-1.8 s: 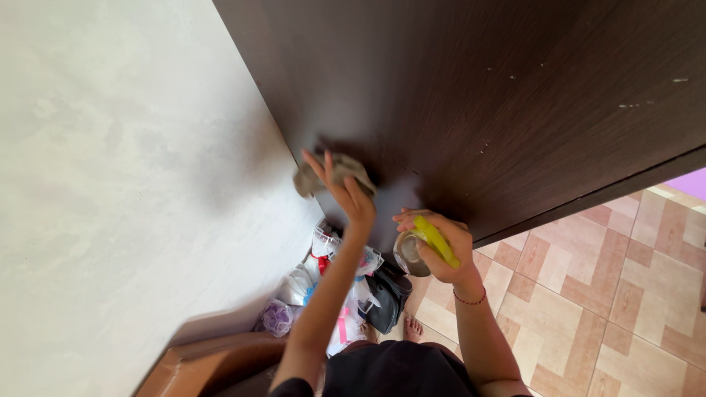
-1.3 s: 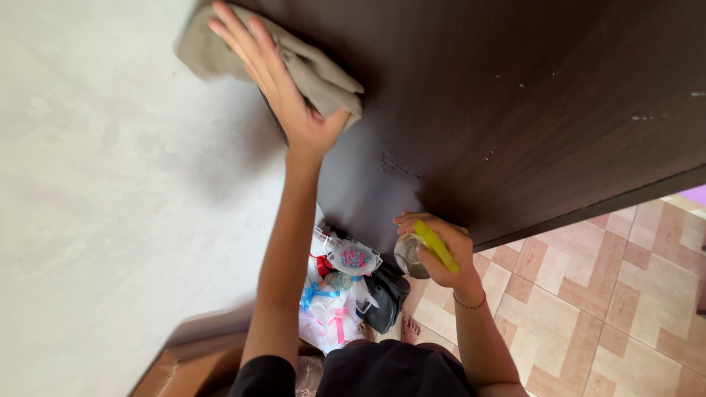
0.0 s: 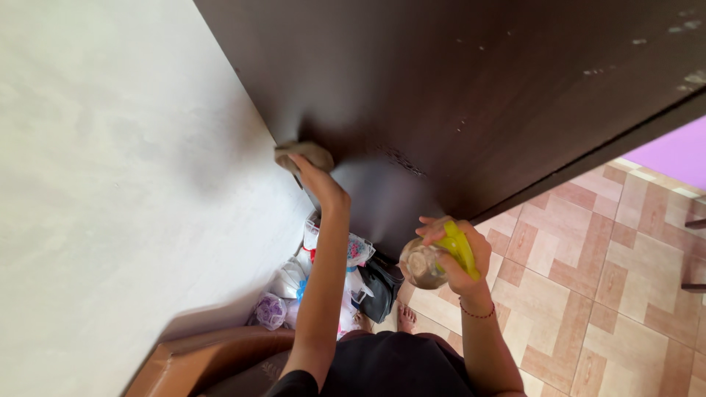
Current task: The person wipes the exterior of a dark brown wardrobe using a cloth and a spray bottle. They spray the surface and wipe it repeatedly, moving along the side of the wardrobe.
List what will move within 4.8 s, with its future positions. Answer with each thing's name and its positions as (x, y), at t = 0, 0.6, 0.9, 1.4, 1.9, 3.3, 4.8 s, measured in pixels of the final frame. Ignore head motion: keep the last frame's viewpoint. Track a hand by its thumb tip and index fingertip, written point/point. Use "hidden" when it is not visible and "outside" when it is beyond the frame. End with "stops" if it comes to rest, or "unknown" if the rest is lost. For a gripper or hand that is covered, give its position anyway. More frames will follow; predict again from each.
grey-brown cleaning cloth: (304, 157) (391, 116) (338, 164) (313, 164) (395, 146) (369, 136) (323, 114)
left hand: (293, 154)/(301, 151) (462, 152)/(430, 94) (371, 176)/(345, 154) (305, 167)/(309, 161) (463, 191)/(452, 149) (418, 180)/(409, 142) (346, 158)/(327, 120)
right hand: (443, 256)/(436, 238) (445, 251)/(440, 233) (452, 261)/(442, 240) (450, 263)/(437, 241) (443, 259)/(431, 236) (440, 263)/(431, 234) (423, 255)/(408, 233)

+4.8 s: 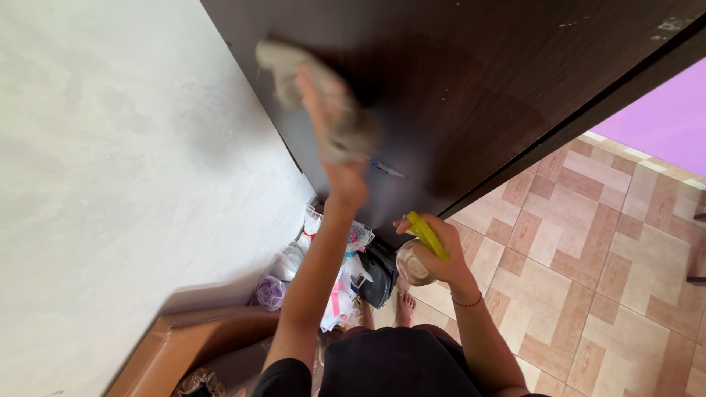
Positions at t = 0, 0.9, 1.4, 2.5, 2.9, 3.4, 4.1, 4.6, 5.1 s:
grey-brown cleaning cloth: (322, 99) (358, 183) (411, 143) (346, 175) (353, 96) (335, 169) (346, 213) (308, 110) (329, 140)
clear spray bottle with yellow trigger: (420, 254) (433, 258) (441, 257) (443, 260) (426, 261) (420, 258) (406, 264) (402, 259) (408, 264)
left hand: (344, 145)/(327, 106) (363, 187)/(358, 175) (475, 194)/(465, 156) (341, 173)/(344, 163) (406, 150)/(391, 110) (350, 178)/(335, 163) (343, 204)/(353, 202) (336, 192)/(325, 122) (343, 142)/(310, 119)
right hand: (420, 246)/(405, 223) (435, 251)/(419, 230) (444, 247)/(436, 227) (443, 251)/(426, 229) (427, 252)/(411, 229) (422, 250)/(407, 225) (393, 243)/(389, 232) (399, 250)/(391, 229) (405, 253)/(400, 230)

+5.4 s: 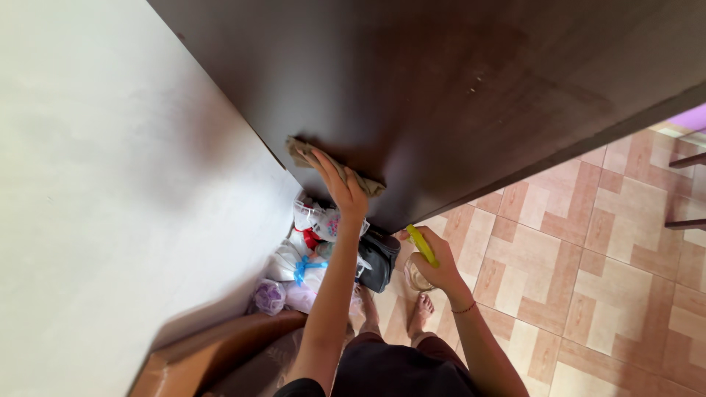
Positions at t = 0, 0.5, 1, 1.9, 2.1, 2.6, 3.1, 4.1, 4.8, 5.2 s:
grey-brown cleaning cloth: (334, 168) (347, 194) (348, 158) (367, 204) (359, 192) (282, 123) (333, 185) (294, 159) (309, 166) (355, 199)
clear spray bottle with yellow trigger: (421, 264) (433, 271) (437, 272) (438, 273) (434, 273) (418, 276) (402, 268) (408, 268) (410, 264) (411, 263)
left hand: (346, 169)/(314, 150) (333, 189)/(322, 180) (384, 173)/(355, 128) (363, 202)/(338, 192) (376, 201)/(352, 183) (328, 136)/(281, 107) (328, 178)/(297, 170) (320, 172)/(283, 149) (321, 176)/(293, 155) (359, 199)/(335, 183)
right hand: (418, 256)/(406, 234) (428, 263)/(415, 242) (431, 262)/(420, 240) (432, 265)/(419, 244) (429, 265)/(415, 244) (415, 270)/(397, 251) (400, 260)/(387, 242) (407, 262)/(393, 242) (403, 250)/(394, 239) (407, 255)/(393, 240)

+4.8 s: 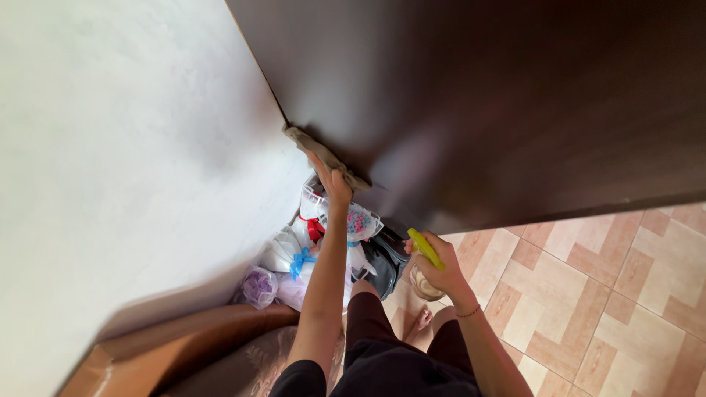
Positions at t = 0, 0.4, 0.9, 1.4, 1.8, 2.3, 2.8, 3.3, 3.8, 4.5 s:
grey-brown cleaning cloth: (325, 158) (367, 197) (350, 142) (364, 181) (375, 195) (385, 133) (363, 184) (355, 177) (315, 130) (336, 201)
clear spray bottle with yellow trigger: (425, 270) (427, 269) (433, 273) (439, 268) (444, 266) (438, 267) (433, 266) (430, 269) (420, 268) (417, 272)
left hand: (337, 169)/(310, 145) (372, 197)/(348, 179) (377, 184)/(324, 128) (382, 196)/(352, 167) (380, 196)/(353, 179) (414, 180)/(403, 151) (368, 187)/(341, 166) (340, 176)/(319, 153) (345, 148)/(345, 137) (335, 188)/(343, 185)
right hand: (418, 255)/(409, 242) (423, 261)/(410, 244) (431, 265)/(418, 245) (438, 260)/(426, 239) (443, 257)/(431, 237) (436, 260)/(423, 238) (434, 258)/(421, 237) (427, 262)/(418, 240) (417, 259)/(404, 240) (413, 264)/(402, 245)

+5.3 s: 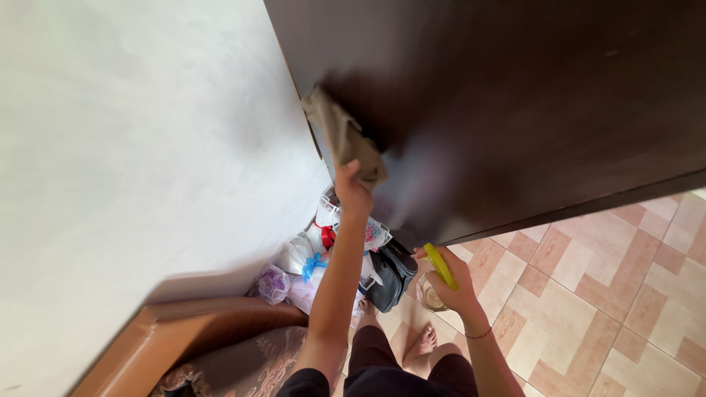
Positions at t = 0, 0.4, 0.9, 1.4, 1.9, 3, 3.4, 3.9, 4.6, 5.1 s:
grey-brown cleaning cloth: (345, 138) (426, 150) (365, 190) (318, 109) (404, 140) (416, 150) (404, 88) (439, 164) (524, 133) (398, 164)
clear spray bottle with yellow trigger: (434, 282) (434, 283) (465, 279) (468, 277) (477, 281) (521, 284) (531, 279) (545, 284) (555, 293) (563, 294)
left hand: (351, 165)/(349, 140) (443, 184)/(459, 140) (381, 185)/(363, 164) (313, 105)/(290, 82) (464, 171)/(470, 139) (443, 168)/(445, 132) (454, 68)/(427, 21) (462, 182)/(463, 153) (574, 181)/(615, 154) (416, 165)/(403, 140)
right hand: (435, 274)/(421, 254) (436, 271)/(433, 252) (474, 277)/(469, 256) (477, 270)/(472, 251) (483, 276)/(485, 256) (528, 281)/(534, 260) (537, 276)/(551, 251) (557, 278)/(568, 261) (561, 288)/(573, 271) (571, 293)/(577, 272)

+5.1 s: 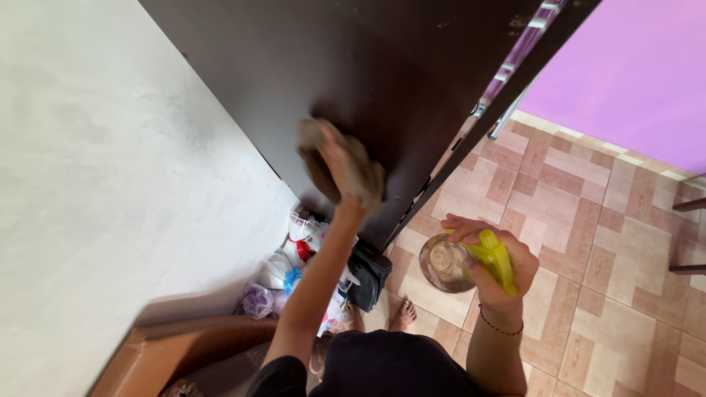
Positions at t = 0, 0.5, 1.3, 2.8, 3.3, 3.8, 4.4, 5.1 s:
grey-brown cleaning cloth: (342, 163) (378, 170) (359, 167) (194, 105) (259, 140) (216, 61) (344, 163) (375, 122)
clear spray bottle with yellow trigger: (460, 262) (460, 266) (431, 276) (340, 259) (344, 254) (359, 259) (407, 260) (425, 259)
left hand: (360, 162)/(343, 140) (417, 206)/(417, 180) (394, 188)/(399, 150) (196, 103)/(175, 59) (268, 146)/(272, 138) (266, 73)/(265, 43) (370, 206)/(360, 162) (425, 177)/(432, 110)
right hand: (470, 261)/(467, 240) (471, 265)/(467, 242) (439, 271)/(425, 248) (352, 255)/(335, 233) (353, 245)/(341, 230) (371, 254)/(356, 233) (418, 257)/(407, 233) (434, 257)/(429, 234)

